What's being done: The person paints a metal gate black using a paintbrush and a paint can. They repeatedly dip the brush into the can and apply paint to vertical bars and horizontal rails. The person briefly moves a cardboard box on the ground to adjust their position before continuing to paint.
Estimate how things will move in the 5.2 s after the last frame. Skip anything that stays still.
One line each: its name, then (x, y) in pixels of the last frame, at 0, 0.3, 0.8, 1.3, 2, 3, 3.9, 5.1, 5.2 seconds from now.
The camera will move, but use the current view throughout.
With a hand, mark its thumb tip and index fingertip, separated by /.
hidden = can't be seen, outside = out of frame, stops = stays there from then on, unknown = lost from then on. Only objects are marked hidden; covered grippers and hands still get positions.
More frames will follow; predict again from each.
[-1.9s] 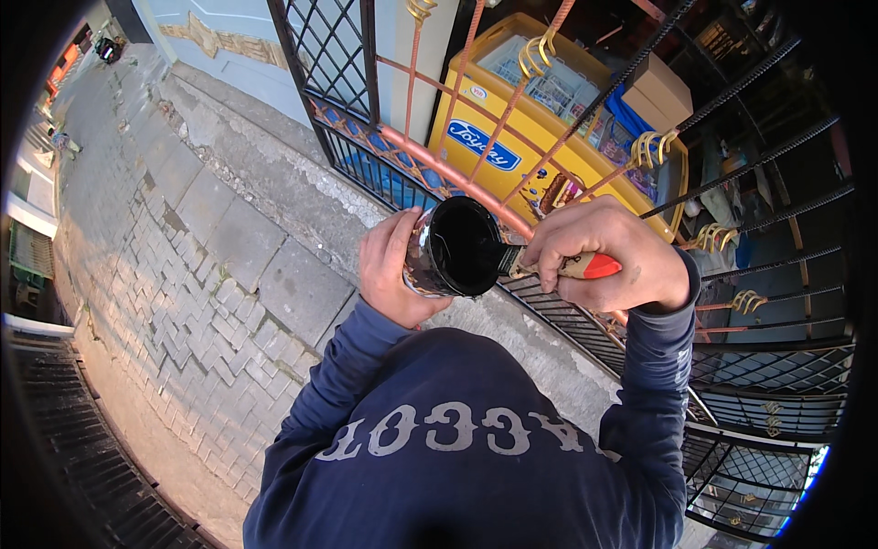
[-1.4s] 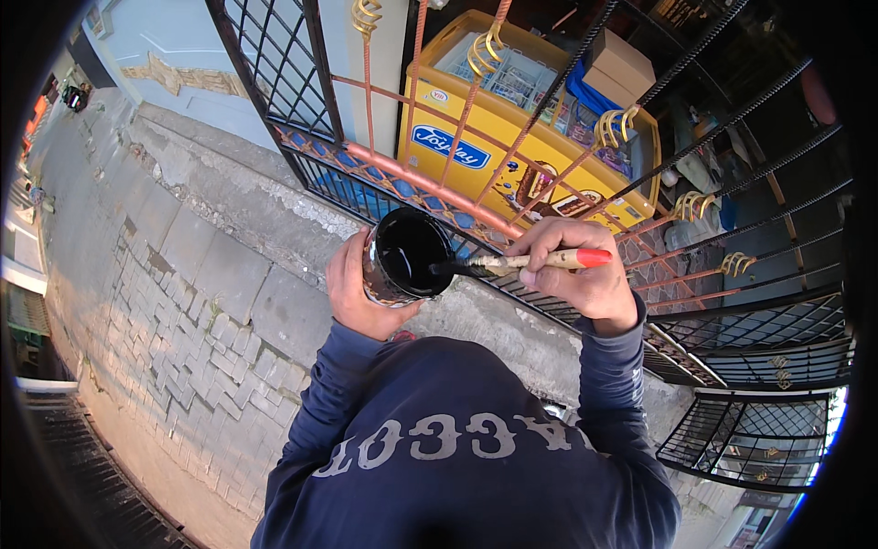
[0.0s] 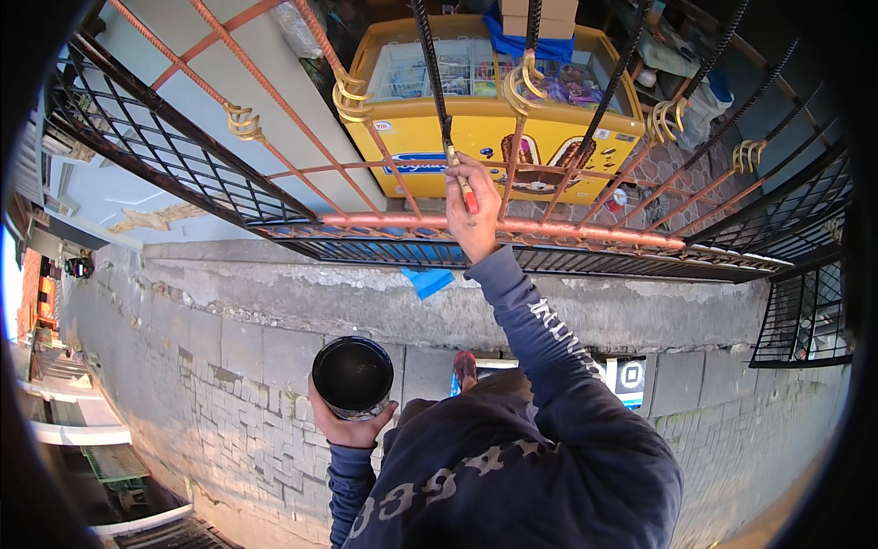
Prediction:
can of black paint: (353, 379) (354, 377) (349, 380) (355, 378) (360, 378) (367, 378) (382, 374) (427, 391) (430, 392)
paintbrush with red-tipped handle: (458, 172) (453, 166) (465, 175) (469, 176) (457, 185) (454, 193) (434, 149) (453, 158) (454, 162)
left hand: (393, 405)/(318, 365) (393, 405)/(319, 365) (391, 408)/(319, 368) (396, 406)/(328, 363) (402, 407)/(333, 363) (408, 406)/(338, 363) (417, 399)/(347, 360) (459, 411)/(385, 385) (464, 412)/(389, 388)
right hand: (456, 179)/(457, 173) (454, 181)/(455, 175) (461, 189)/(463, 183) (462, 187)/(463, 181) (453, 192)/(454, 186) (449, 199)/(451, 192) (447, 164)/(441, 156) (460, 166)/(449, 157) (464, 167)/(453, 159)

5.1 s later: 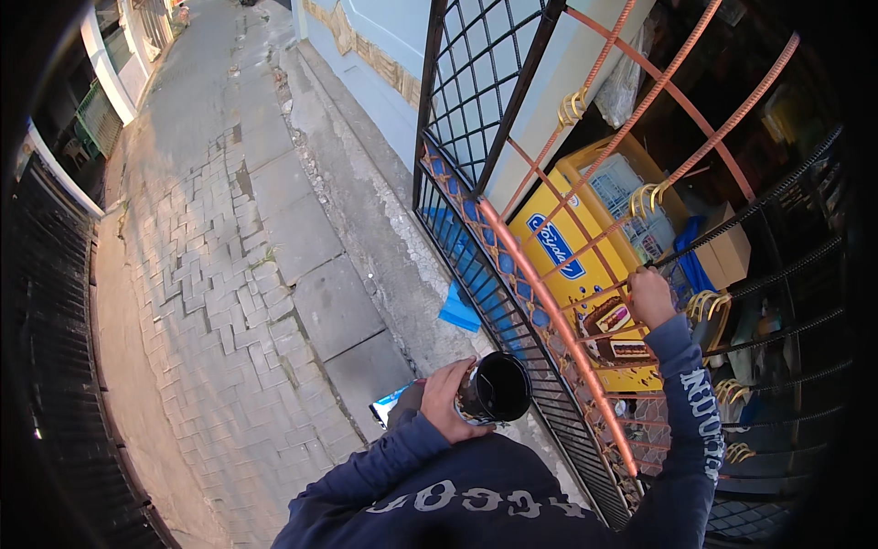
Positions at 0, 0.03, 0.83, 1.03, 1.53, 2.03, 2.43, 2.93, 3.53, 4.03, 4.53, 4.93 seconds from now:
can of black paint: (492, 390) (492, 392) (454, 420) (453, 415) (459, 412) (459, 422) (467, 420) (456, 423) (459, 428) stops
paintbrush with red-tipped handle: (632, 284) (629, 286) (627, 270) (620, 266) (615, 276) (625, 269) (612, 272) (607, 286) (603, 284) (603, 286) (605, 294) (607, 279)
left hand: (490, 423)/(471, 356) (491, 427)/(472, 361) (469, 456)/(434, 397) (469, 451)/(436, 392) (473, 450)/(445, 388) (473, 458)/(446, 396) (480, 455)/(454, 396) (473, 459)/(443, 400) (480, 465)/(446, 407) (477, 464)/(445, 408) stops
right hand: (630, 292)/(632, 282) (629, 295)/(631, 285) (598, 291)/(602, 287) (587, 278)/(596, 272) (582, 285)/(587, 277) (593, 284)/(599, 276) (581, 295)/(585, 288) (574, 289)/(579, 284) (574, 289)/(576, 287) (576, 296)/(578, 290) (576, 294)/(579, 292) (579, 290)/(580, 284)

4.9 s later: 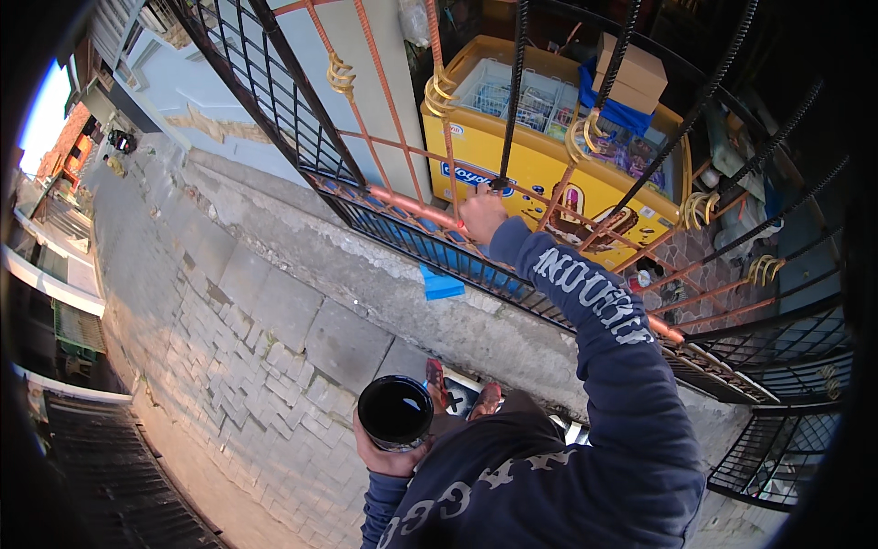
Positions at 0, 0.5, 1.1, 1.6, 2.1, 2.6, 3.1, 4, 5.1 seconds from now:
can of black paint: (395, 413) (394, 414) (383, 409) (393, 403) (394, 401) (394, 408) (415, 396) (440, 331) (344, 315)
paintbrush with red-tipped handle: (492, 187) (489, 208) (512, 198) (511, 205) (507, 203) (511, 210) (524, 355) (548, 337) hidden
left hand: (434, 439)/(372, 399) (434, 439)/(371, 402) (426, 438)/(364, 395) (439, 433)/(377, 387) (441, 432)/(385, 386) (441, 440)/(385, 396) (453, 430)/(402, 384) (446, 375)/(425, 299) (371, 352)/(326, 301)
right hand: (469, 216)/(471, 209) (479, 223)/(477, 208) (510, 204)/(512, 201) (506, 206)/(509, 202) (501, 207)/(506, 203) (506, 213)/(511, 208) (520, 349)/(522, 350) (553, 340)/(555, 333) (584, 429)/(586, 436)

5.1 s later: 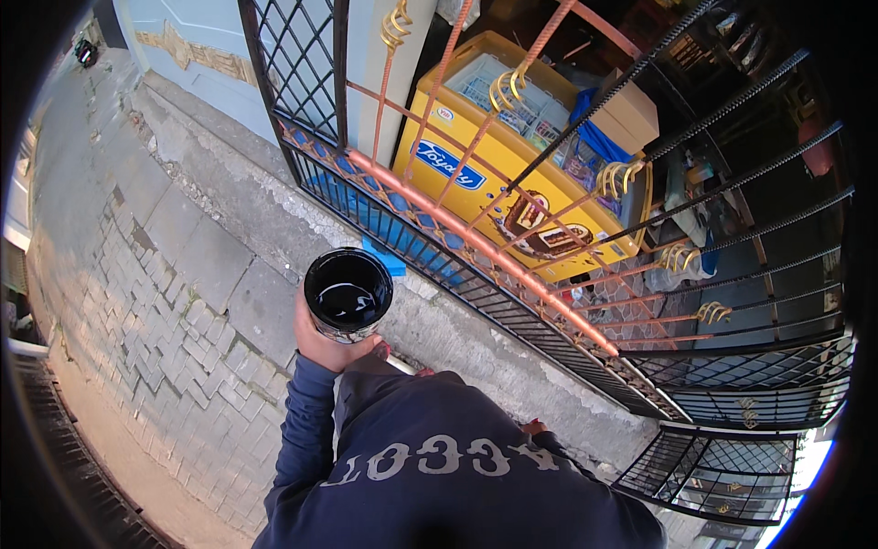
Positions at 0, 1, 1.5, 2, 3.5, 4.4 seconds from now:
can of black paint: (347, 294) (317, 320) (363, 319) (402, 282) (182, 228) hidden
paintbrush with red-tipped handle: hidden (531, 359) (389, 247) (422, 244) (165, 208) hidden
left hand: (376, 339)/(324, 274) (362, 348)/(316, 305) (385, 334)/(343, 308) (424, 305)/(385, 271) (190, 246)/(183, 204) unknown
right hand: (523, 423)/(523, 429) (526, 360)/(528, 360) (388, 243)/(391, 238) (427, 236)/(424, 236) (183, 209)/(183, 207) (340, 369)/(338, 367)

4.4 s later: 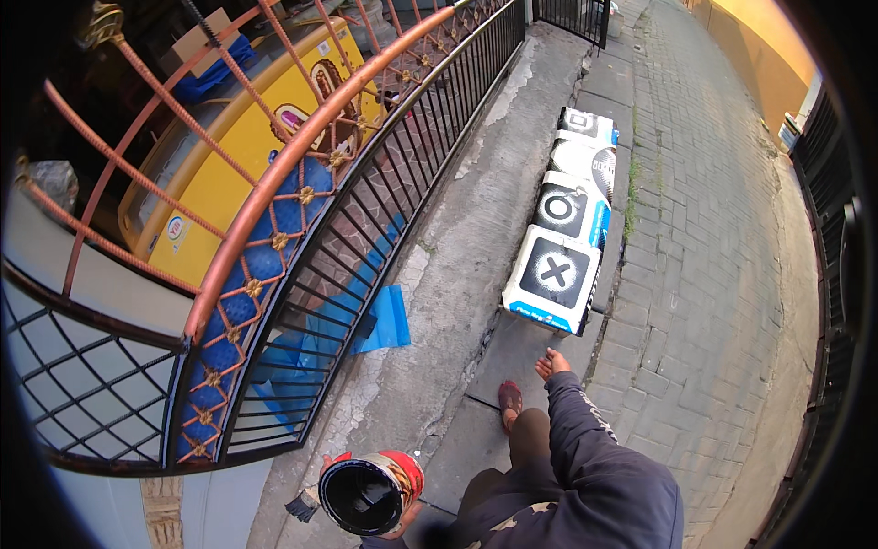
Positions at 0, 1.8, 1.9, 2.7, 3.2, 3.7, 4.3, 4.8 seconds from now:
can of black paint: hidden (318, 540) (316, 541) outside outside (307, 535) outside (516, 542)
paintbrush with red-tipped handle: hidden (274, 542) (272, 543) outside (253, 541) (261, 533) outside outside
bench covered with printed cardboard: (568, 200) (550, 315) (546, 320) (523, 378) (522, 364) stops
right hand: (548, 347)/(544, 353) (523, 443)/(515, 441) (520, 449)/(512, 446) (474, 499)/(475, 500) (524, 498)/(527, 498) (530, 513)/(539, 508) (650, 472)/(651, 469) (615, 441)/(613, 439)

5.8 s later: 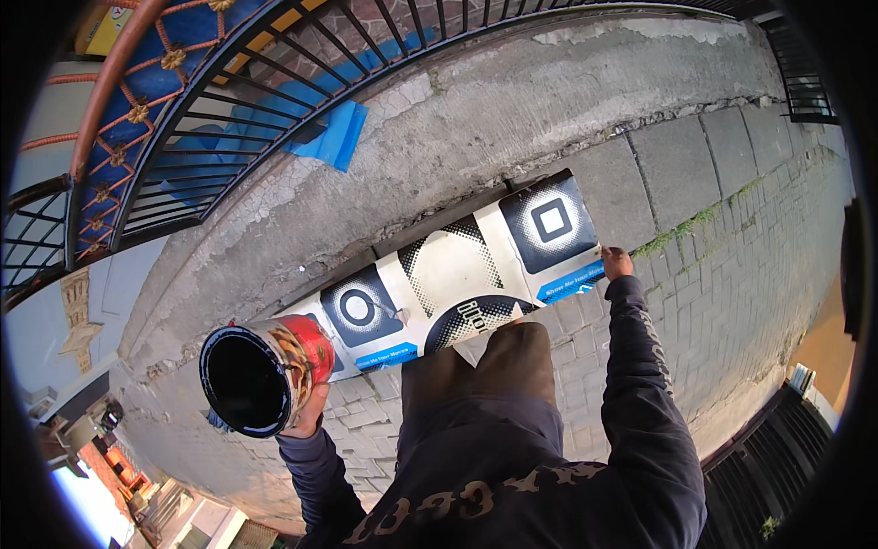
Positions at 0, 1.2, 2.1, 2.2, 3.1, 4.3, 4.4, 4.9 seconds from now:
can of black paint: (263, 373) (256, 353) (244, 341) (246, 349) (284, 419) (321, 515) (290, 508) (267, 545)
paintbrush with red-tipped handle: (217, 416) (229, 319) hidden hidden (250, 461) (289, 527) (264, 526) outside
bench covered with printed cardboard: (446, 284) (453, 294) (423, 294) (421, 295) (409, 305) stops
left hand: (324, 388)/(271, 350) (301, 365)/(271, 338) (285, 352)/(250, 329) (289, 353)/(252, 331) (329, 442)/(268, 391) (362, 528)/(300, 499) (339, 517)/(264, 500) (301, 547)/(248, 537)
right hand: (601, 246)/(603, 251) (608, 211)/(613, 219) (573, 221)/(581, 232) (570, 223)/(578, 235) (592, 282)/(593, 273) (478, 363)/(490, 346) (482, 340)/(491, 329) (378, 327)/(384, 310)

